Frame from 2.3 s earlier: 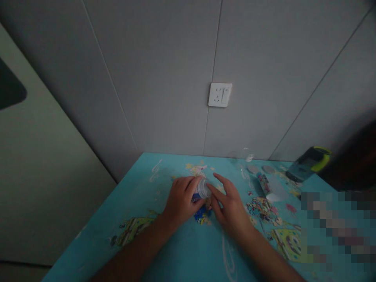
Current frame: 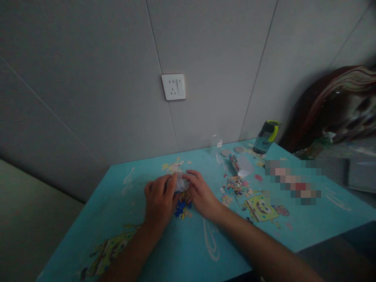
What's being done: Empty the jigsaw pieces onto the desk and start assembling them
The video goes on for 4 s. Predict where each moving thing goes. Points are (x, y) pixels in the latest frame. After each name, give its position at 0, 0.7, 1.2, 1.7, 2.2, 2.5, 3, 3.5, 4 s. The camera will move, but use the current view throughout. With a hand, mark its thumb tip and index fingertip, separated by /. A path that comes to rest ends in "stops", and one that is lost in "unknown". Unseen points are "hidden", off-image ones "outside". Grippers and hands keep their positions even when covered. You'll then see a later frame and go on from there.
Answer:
clear plastic tube: (180, 183) (182, 186) (184, 189) (183, 191) (173, 185) (155, 179) (149, 152) stops
blue cartoon picture card: hidden hidden hidden (178, 196) (182, 185) (200, 171) (204, 162) (193, 189) (181, 204)
left hand: (179, 189)/(177, 174) (180, 191)/(182, 177) (182, 194)/(185, 178) (184, 195)/(185, 179) (174, 189)/(176, 174) (162, 181)/(155, 167) (153, 148)/(150, 148) (165, 174)/(179, 182) (183, 197)/(182, 185)
right hand: (192, 186)/(180, 176) (187, 186)/(182, 183) (189, 187)/(185, 191) (190, 189)/(187, 191) (198, 178)/(195, 179) (208, 164)/(208, 163) (212, 162)/(215, 157) (201, 181)/(196, 180) (194, 191)/(187, 194)

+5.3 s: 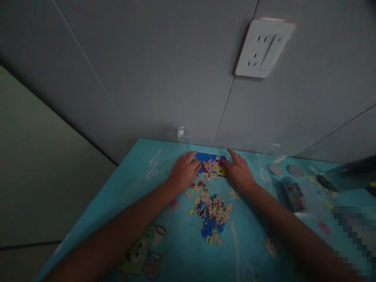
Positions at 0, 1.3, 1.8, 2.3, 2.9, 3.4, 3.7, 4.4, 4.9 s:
pile of blue and yellow jigsaw pieces: (210, 210) (207, 200) (213, 192) (213, 189) (206, 187) (212, 200) (212, 200) (210, 198) (212, 201)
pile of pastel multicoloured jigsaw pieces: (287, 225) (287, 225) (287, 225) (287, 225) (287, 225) (297, 230) (291, 229) (291, 229) (293, 226)
left hand: (199, 166)/(201, 165) (191, 202)/(195, 201) (189, 200)/(193, 197) (186, 206)/(192, 199) (187, 208)/(191, 204) stops
right hand: (223, 166)/(220, 161) (225, 204)/(217, 192) (210, 225)/(202, 210) (221, 212)/(214, 197) (214, 200)/(216, 184) (265, 227)/(260, 206) (248, 219)/(238, 206) (232, 207)/(227, 205) (255, 221)/(248, 204)

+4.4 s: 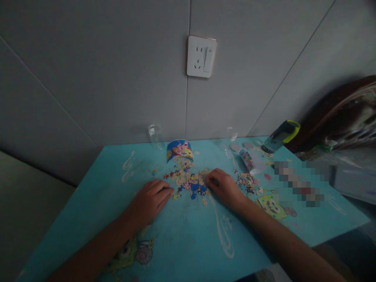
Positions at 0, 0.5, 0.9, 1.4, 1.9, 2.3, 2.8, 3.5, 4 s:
pile of blue and yellow jigsaw pieces: (189, 182) (192, 183) (192, 183) (186, 187) (184, 198) (192, 200) stops
pile of pastel multicoloured jigsaw pieces: (248, 183) (249, 180) (263, 186) (256, 182) stops
left hand: (170, 196)/(174, 193) (169, 196)/(174, 192) (169, 194)/(175, 187) (172, 198)/(177, 182) (165, 188)/(167, 176) (161, 186)/(168, 178) (160, 186)/(165, 176) (160, 186)/(162, 173) (160, 186)/(165, 178)
right hand: (207, 182)/(204, 183) (227, 188)/(220, 177) (242, 182)/(234, 175) (187, 197)/(180, 178) (195, 209)/(183, 196) (181, 167)/(172, 157) (181, 167)/(174, 156) (183, 170)/(175, 165) (181, 183)/(175, 180)

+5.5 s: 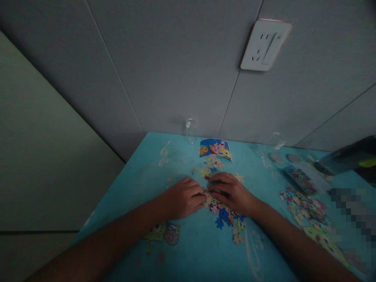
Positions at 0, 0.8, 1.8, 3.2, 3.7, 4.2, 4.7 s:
left hand: (204, 204)/(208, 200) (189, 195)/(208, 196) (209, 210)/(218, 210) (209, 223)/(210, 220) (208, 212)/(212, 210) (210, 218)/(215, 211) (211, 215)/(217, 213)
right hand: (214, 195)/(209, 191) (230, 205)/(227, 192) (241, 184)/(236, 180) (250, 179)/(248, 181) (232, 200)/(226, 195) (234, 202)/(231, 201) (234, 195)/(229, 191)

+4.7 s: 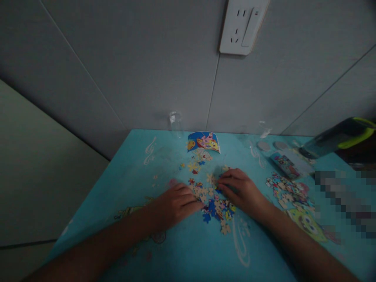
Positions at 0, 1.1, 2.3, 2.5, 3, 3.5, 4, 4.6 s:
pile of blue and yellow jigsaw pieces: (213, 203) (213, 205) (212, 205) (213, 206) (209, 208) (209, 209) (207, 210) (205, 210)
left hand: (197, 209)/(203, 206) (198, 217)/(207, 216) (194, 200)/(194, 200) (191, 199)/(190, 196) (195, 202)/(193, 199) (194, 200)/(192, 199) (183, 210)/(183, 202) (183, 203)/(185, 202)
right hand: (220, 187)/(216, 184) (216, 193)/(215, 194) (219, 184)/(214, 179) (219, 180)/(214, 179) (204, 198)/(202, 194) (206, 200)/(202, 199) (204, 201)/(199, 194) (200, 202)/(196, 196)

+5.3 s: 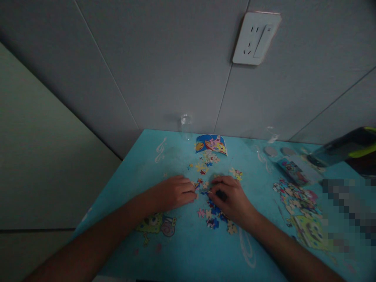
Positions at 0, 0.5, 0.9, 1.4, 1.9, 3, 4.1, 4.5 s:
pile of blue and yellow jigsaw pieces: (214, 209) (215, 209) (215, 208) (215, 209) (215, 208) (214, 202) (217, 201) (217, 200)
left hand: (193, 198)/(192, 199) (192, 199)/(195, 199) (190, 201)/(194, 198) (191, 199)/(196, 197) (191, 197)/(199, 194) (188, 182)/(190, 181) (181, 187)/(184, 185) (179, 186)/(185, 185)
right hand: (211, 195)/(212, 195) (215, 189)/(213, 188) (213, 191)/(204, 184) (213, 188)/(213, 186) (215, 189)/(209, 186) (226, 209)/(225, 208) (238, 235)/(235, 229) (236, 227)/(235, 227)

